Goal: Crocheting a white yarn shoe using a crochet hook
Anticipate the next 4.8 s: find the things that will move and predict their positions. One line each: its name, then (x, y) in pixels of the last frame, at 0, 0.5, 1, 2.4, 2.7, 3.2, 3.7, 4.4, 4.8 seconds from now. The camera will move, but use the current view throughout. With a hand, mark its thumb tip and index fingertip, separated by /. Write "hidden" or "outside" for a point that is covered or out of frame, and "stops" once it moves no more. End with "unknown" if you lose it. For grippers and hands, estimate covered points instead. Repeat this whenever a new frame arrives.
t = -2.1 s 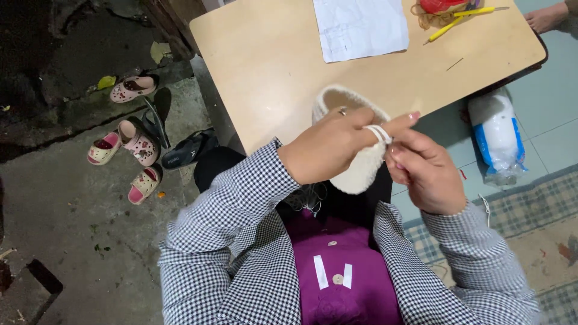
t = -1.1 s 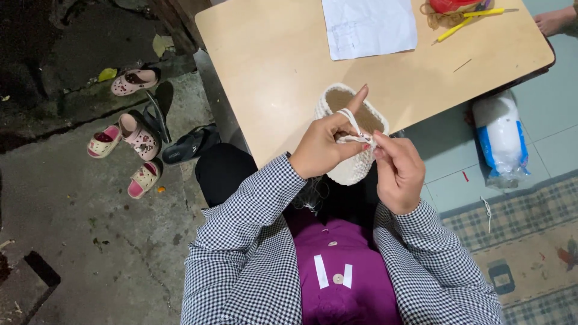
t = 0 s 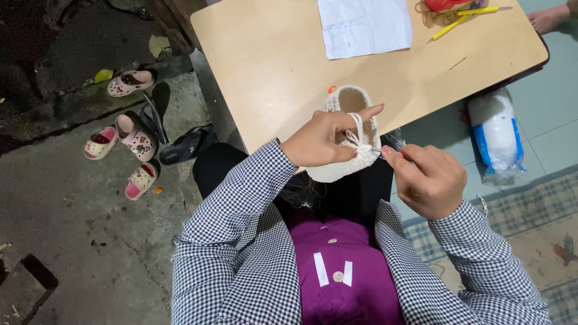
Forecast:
white crocheted shoe: (347, 137) (350, 136) (350, 139) (352, 137) (354, 139) (356, 139) (357, 143) (360, 135) (350, 110)
pink-handled metal crochet hook: (379, 151) (381, 156) (381, 152) (380, 149) (377, 133) (378, 132) (379, 142) (381, 126) (363, 103)
left hand: (355, 153)/(360, 148) (373, 165)/(389, 107) (367, 167)/(397, 105) (373, 161)/(378, 127) (358, 146)/(364, 137) (368, 134)/(378, 130) (360, 143)/(364, 147) (359, 127)/(362, 129) (347, 103)/(339, 103)
right hand: (398, 154)/(387, 154) (391, 162)/(385, 155) (393, 156)/(388, 150) (390, 153)/(382, 139) (393, 144)/(380, 129) (393, 144)/(383, 130) (400, 146)/(384, 135) (404, 132)/(385, 120) (387, 112)/(366, 97)

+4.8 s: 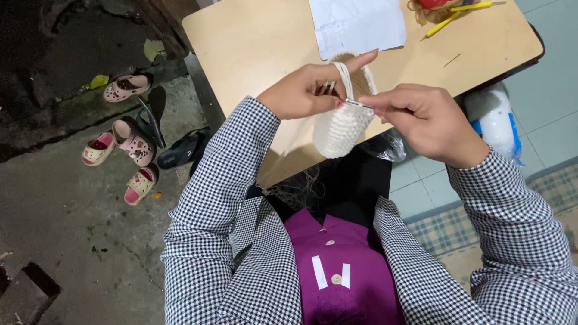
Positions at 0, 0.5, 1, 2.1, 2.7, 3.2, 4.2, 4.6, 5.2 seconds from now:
white crocheted shoe: (345, 111) (337, 121) (335, 124) (344, 148) (342, 148) (332, 117) (341, 122) (339, 116) (332, 118)
pink-handled metal crochet hook: (358, 104) (346, 112) (343, 112) (334, 124) (337, 125) (356, 116) (387, 131) (382, 131) (360, 128)
left hand: (341, 105)/(333, 105) (332, 111)/(341, 115) (331, 108)/(356, 108) (326, 119)/(373, 73) (327, 119)/(374, 70) (336, 112)/(354, 113) (343, 123)/(343, 125) (355, 123)/(380, 91) (345, 120)/(354, 76)
right hand: (382, 112)/(360, 98) (371, 114)/(346, 107) (369, 116)/(345, 108) (362, 126)/(332, 118) (364, 127)/(337, 118) (383, 119)/(360, 112) (393, 134)/(372, 125) (385, 136)/(368, 123) (361, 125)/(365, 119)

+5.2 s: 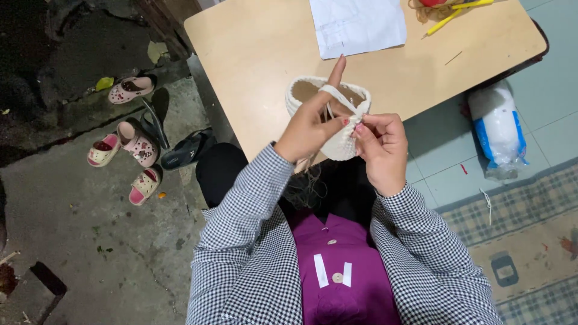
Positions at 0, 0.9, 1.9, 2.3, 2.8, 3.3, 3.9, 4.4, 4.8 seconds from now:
white crocheted shoe: (331, 117) (336, 111) (332, 111) (333, 109) (334, 111) (336, 111) (328, 108) (324, 109) (324, 112)
pink-handled metal crochet hook: (359, 127) (363, 124) (368, 127) (371, 123) (363, 124) (364, 122) (353, 126) (344, 130) (336, 133)
left hand: (344, 119)/(352, 75) (347, 118)/(362, 78) (341, 119)/(345, 108) (342, 115)/(335, 112) (337, 113)/(330, 112) (336, 120)/(357, 83) (348, 146)/(329, 127) (321, 143)/(337, 126) (317, 140)/(308, 121)
right hand: (361, 124)/(365, 118) (365, 127)/(369, 114) (375, 135)/(361, 114) (394, 138)/(361, 117) (370, 133)/(355, 119) (372, 129)/(359, 109) (351, 138)/(335, 121) (346, 142)/(331, 133) (342, 139)/(327, 122)

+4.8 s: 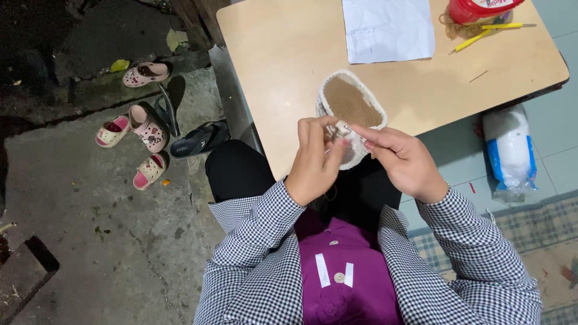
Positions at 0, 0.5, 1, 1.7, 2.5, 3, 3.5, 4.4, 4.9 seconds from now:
white crocheted shoe: (352, 116) (353, 114) (344, 130) (356, 141) (356, 143) (359, 141) (355, 146) (357, 144) (360, 142)
pink-handled metal crochet hook: (361, 137) (360, 150) (362, 149) (378, 151) (385, 155) (388, 157) (384, 157) (390, 167) (377, 157)
left hand: (343, 142)/(336, 123) (357, 156)/(341, 111) (364, 152)/(356, 122) (364, 156)/(365, 144) (359, 158)/(351, 155) (376, 163)/(375, 151) (367, 167)/(361, 159) (366, 173)/(368, 165) (384, 168)/(377, 163)
right hand: (367, 144)/(354, 126) (365, 156)/(353, 136) (363, 152)/(359, 132) (379, 155)/(383, 148) (397, 154)/(401, 159) (396, 161)/(392, 155) (396, 159)/(390, 154) (401, 171)/(395, 161) (388, 163)/(380, 150)

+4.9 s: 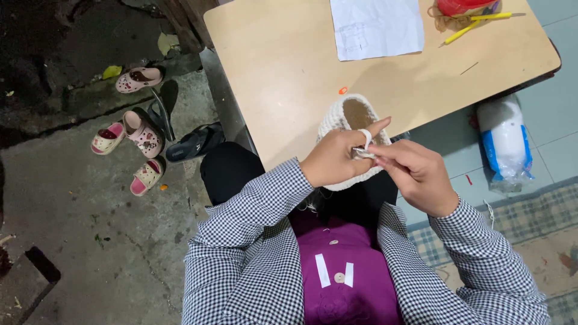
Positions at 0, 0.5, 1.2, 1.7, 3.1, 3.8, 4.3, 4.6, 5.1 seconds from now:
pink-handled metal crochet hook: (368, 154) (372, 154) (364, 161) (373, 149) (372, 156) (366, 161) (365, 152) (363, 132) (362, 117)
left hand: (376, 165)/(369, 160) (372, 161)/(378, 133) (355, 153)/(374, 124) (362, 166)/(372, 152) (360, 163)/(364, 160) (354, 163)/(360, 165) (360, 159)/(369, 153) (358, 139)/(367, 132) (356, 127)/(355, 123)
right hand: (380, 160)/(371, 147) (379, 159)/(373, 147) (378, 168)/(369, 158) (385, 159)/(378, 147) (423, 165)/(387, 152) (422, 158)/(383, 157) (423, 152)/(383, 146) (408, 133)/(381, 128) (405, 123)/(377, 116)

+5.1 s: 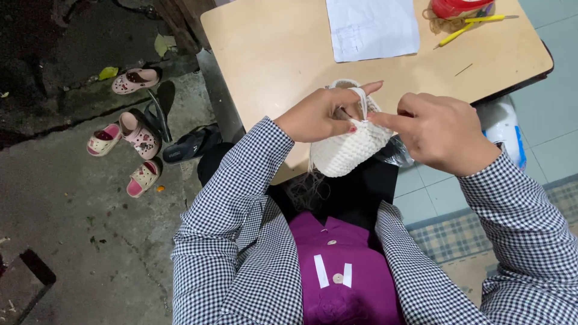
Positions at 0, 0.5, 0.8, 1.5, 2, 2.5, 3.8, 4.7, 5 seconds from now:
pink-handled metal crochet hook: (359, 119) (360, 120) (361, 120) (370, 126) (362, 135) (363, 141) (360, 148) (369, 134) (367, 136)
left hand: (354, 129)/(353, 125) (355, 129)/(353, 125) (356, 129)/(356, 124) (357, 135)/(348, 128) (354, 145)/(390, 105) (351, 147)/(387, 124) (355, 156)/(366, 151) (357, 138)/(357, 132) (358, 137)/(361, 136)
right hand: (402, 125)/(374, 118) (403, 126)/(375, 118) (403, 126)/(375, 117) (404, 127)/(375, 121) (405, 135)/(377, 133) (406, 133)/(373, 136) (401, 144)/(372, 147) (411, 144)/(379, 132) (408, 142)/(378, 136)

